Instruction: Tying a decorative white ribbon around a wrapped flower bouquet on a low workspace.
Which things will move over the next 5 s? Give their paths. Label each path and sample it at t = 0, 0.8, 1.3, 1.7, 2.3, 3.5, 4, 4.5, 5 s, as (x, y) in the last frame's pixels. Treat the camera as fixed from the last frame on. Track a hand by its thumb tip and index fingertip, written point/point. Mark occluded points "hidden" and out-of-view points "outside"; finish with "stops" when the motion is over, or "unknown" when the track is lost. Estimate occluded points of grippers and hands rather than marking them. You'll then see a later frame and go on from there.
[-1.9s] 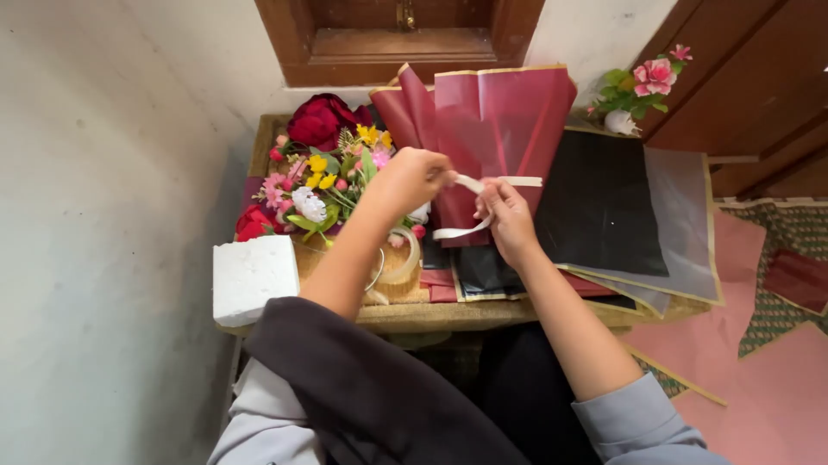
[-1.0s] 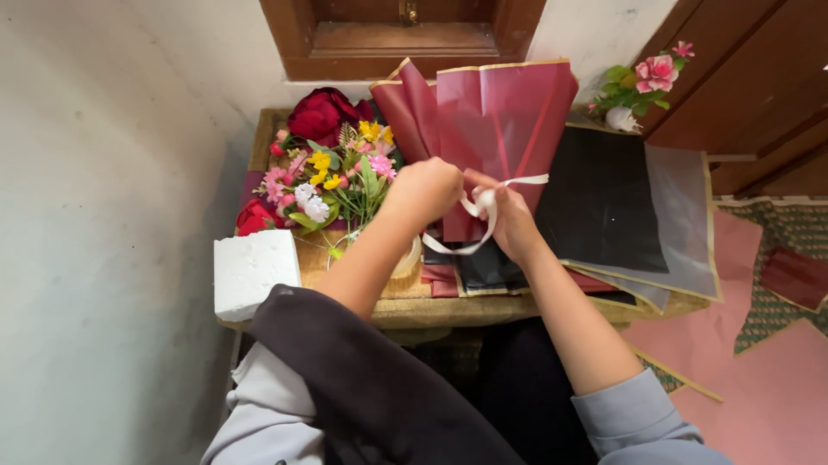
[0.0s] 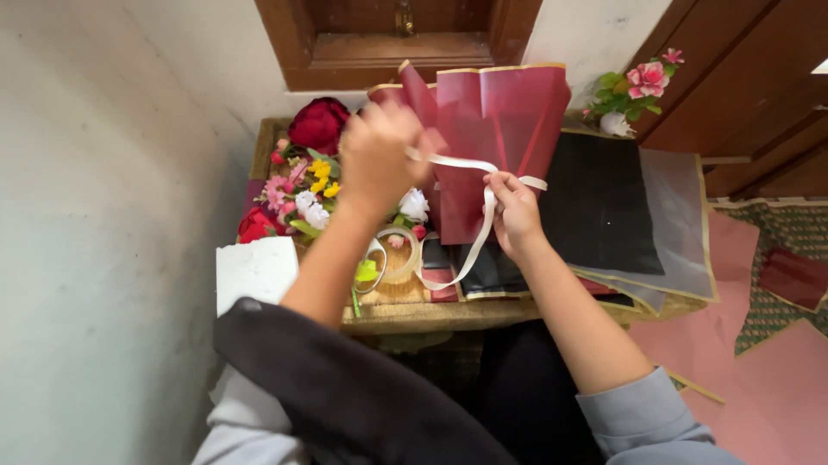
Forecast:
white ribbon: (484, 169) (445, 138) (461, 160) (459, 162) (431, 135) (535, 56) (522, 112) (508, 146) (544, 170)
left hand: (431, 141)/(405, 141) (389, 153)/(409, 149) (490, 110)/(494, 123) (479, 87)/(482, 100) (429, 68)/(445, 66) (541, 80)/(535, 64) (522, 81)/(535, 77) (432, 95)/(437, 108) (566, 135)/(576, 129)
right hand: (493, 176)/(487, 180) (525, 144)/(518, 128) (593, 106)/(584, 101) (553, 114)/(543, 109) (547, 117)/(551, 111) (569, 40)/(580, 14) (519, 180)/(519, 158) (603, 168)/(599, 180) (508, 165)/(501, 155)

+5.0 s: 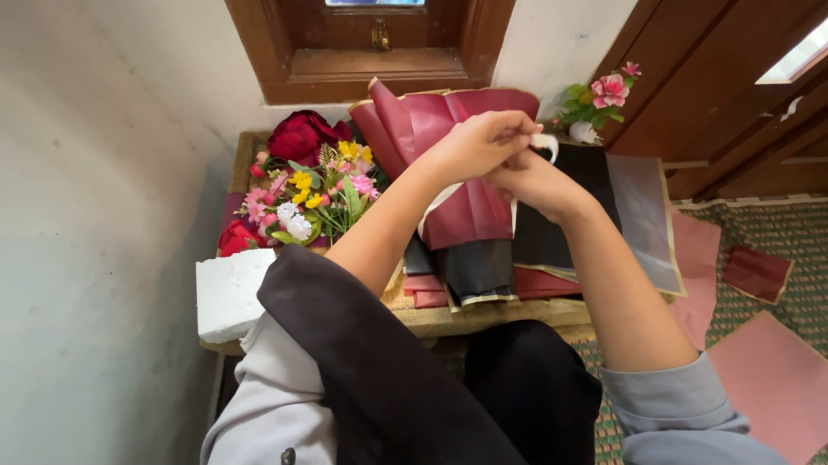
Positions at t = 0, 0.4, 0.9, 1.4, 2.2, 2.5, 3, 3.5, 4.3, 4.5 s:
white ribbon: (515, 174) (481, 202) (479, 167) (484, 145) (503, 141) (488, 104) (483, 148) (462, 139) (418, 169) (411, 174)
left hand: (533, 141)/(542, 136) (500, 150)/(496, 177) (476, 170)/(478, 179) (464, 141)/(470, 143) (486, 137)/(507, 105) (409, 93)/(404, 64) (499, 188)/(487, 166) (475, 143)/(475, 148) (365, 137)/(373, 145) (325, 140)/(330, 146)
right hand: (481, 170)/(475, 161) (487, 194)/(519, 211) (495, 165)/(502, 178) (505, 149)/(499, 141) (498, 153)/(492, 150) (574, 143)/(559, 132) (486, 158)/(478, 155) (487, 170)/(473, 143) (495, 200)/(491, 192) (505, 201)/(505, 210)

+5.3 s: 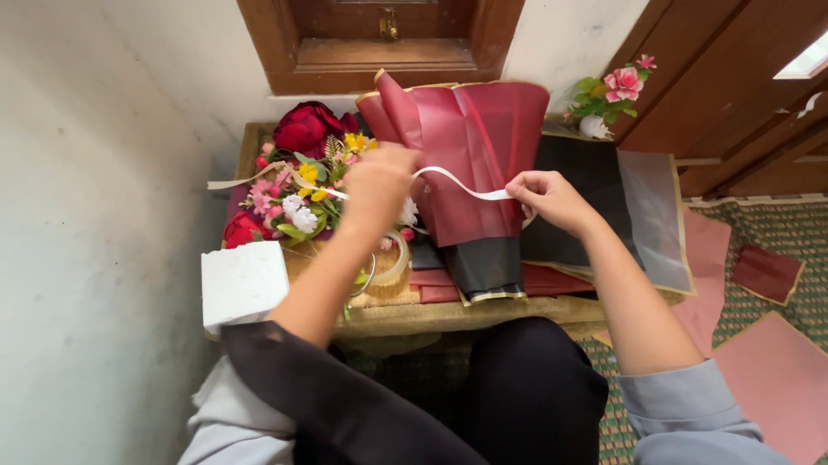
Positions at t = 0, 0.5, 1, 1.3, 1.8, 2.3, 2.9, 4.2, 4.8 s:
white ribbon: (433, 169) (441, 199) (444, 186) (438, 194) (451, 206) (455, 197) (457, 198) (463, 210) (478, 261)
left hand: (403, 167)/(409, 161) (473, 206)/(464, 214) (414, 190)/(410, 190) (397, 201)/(391, 199) (390, 213)/(388, 219) (383, 205)/(382, 201) (384, 207)/(382, 203) (391, 215)/(400, 199) (427, 247)/(428, 235)
right hand: (507, 188)/(507, 199) (503, 192)/(502, 199) (548, 182)/(549, 194) (586, 188)/(589, 190) (611, 201)/(625, 208) (607, 194)/(619, 204) (609, 193)/(620, 203) (608, 186)/(609, 192) (538, 245)/(538, 245)

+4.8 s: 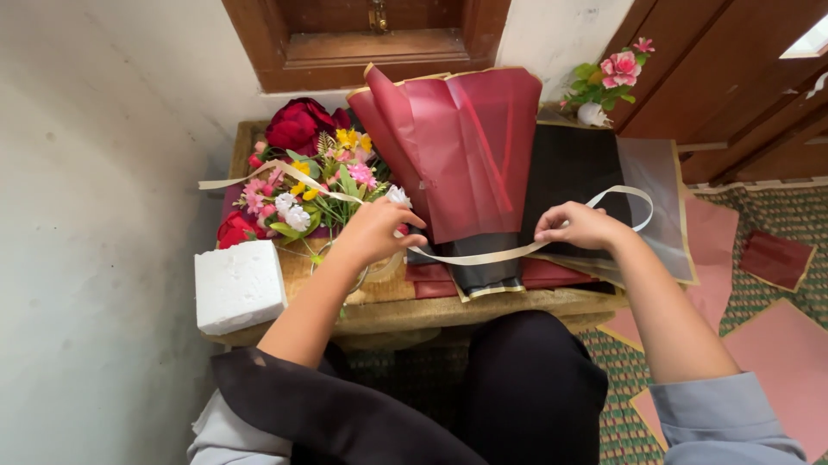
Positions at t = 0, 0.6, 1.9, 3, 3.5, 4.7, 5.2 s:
white ribbon: (453, 260) (439, 253) (439, 253) (439, 253) (439, 253) (439, 253) (597, 201)
bouquet wrapped in maroon and black paper: (466, 173) (468, 171) (503, 125) (522, 114) (493, 167) (476, 176) (488, 178)
left hand: (422, 243)/(423, 230) (425, 200)/(411, 192) (535, 196)/(556, 159) (527, 146)/(553, 140) (445, 185)/(474, 175) (462, 199)/(479, 178) (606, 235)/(593, 235)
right hand: (535, 238)/(536, 238) (521, 177)/(527, 190) (528, 150)/(544, 125) (507, 154)/(533, 132) (458, 195)/(461, 180) (467, 218)/(460, 194) (605, 230)/(602, 230)

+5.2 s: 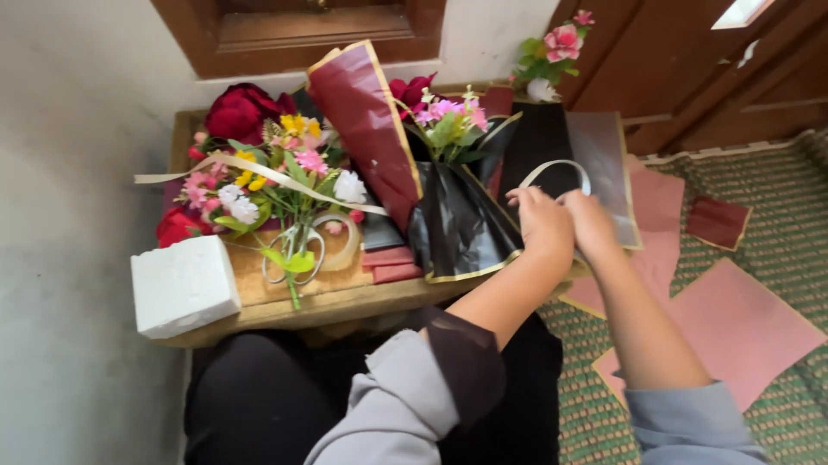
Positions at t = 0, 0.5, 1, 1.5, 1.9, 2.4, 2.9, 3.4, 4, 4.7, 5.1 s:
white ribbon: (530, 180) (545, 164) (517, 184) (303, 207) (311, 201) (331, 177) (441, 151) (416, 162) (399, 167) (432, 170) (419, 157)
bouquet wrapped in maroon and black paper: (440, 161) (440, 161) (440, 161) (440, 161) (440, 161) (440, 161) (430, 165) (421, 167) (407, 171) (414, 168) (407, 170)
left hand: (553, 213)/(542, 214) (533, 199)/(521, 195) (549, 202)/(549, 200) (381, 211)/(371, 216) (361, 205)/(359, 211) (362, 187)/(362, 192) (389, 154)/(396, 155) (401, 179)/(403, 182) (355, 190)/(358, 192) (426, 167)/(426, 169) (397, 169)/(399, 172)
right hand: (553, 209)/(551, 209) (545, 182)/(551, 179) (541, 176)/(563, 166) (502, 188)/(507, 194) (503, 203)/(506, 205) (504, 163)/(505, 151) (457, 176)/(446, 173) (440, 192)/(432, 193) (424, 196)/(419, 199) (424, 193)/(423, 196) (432, 186)/(424, 190)

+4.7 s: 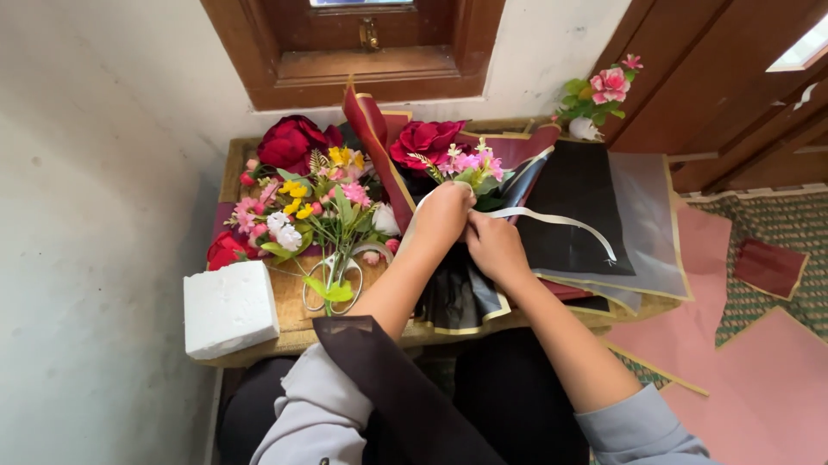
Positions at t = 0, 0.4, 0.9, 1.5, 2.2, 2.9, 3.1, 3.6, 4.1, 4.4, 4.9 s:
white ribbon: (485, 213) (477, 207) (449, 196) (458, 195) (467, 204) (443, 217) (449, 207) (458, 203) (455, 196) (461, 191) (454, 199)
left hand: (468, 200)/(468, 202) (442, 204)/(443, 205) (432, 212)/(434, 206) (458, 199)/(453, 207) (475, 196)/(468, 207) (448, 206)/(443, 212) (449, 212)/(425, 218) (438, 196)/(433, 212) (434, 203)/(435, 207) (446, 201)/(444, 208) (412, 164)/(414, 173)
right hand: (466, 226)/(464, 229) (475, 220)/(466, 224) (439, 206)/(436, 214) (423, 224)/(431, 217) (443, 189)/(431, 208) (444, 194)/(435, 224) (450, 191)/(443, 212) (465, 184)/(441, 188) (435, 212)/(433, 214) (440, 202)/(440, 209) (448, 213)/(449, 221)

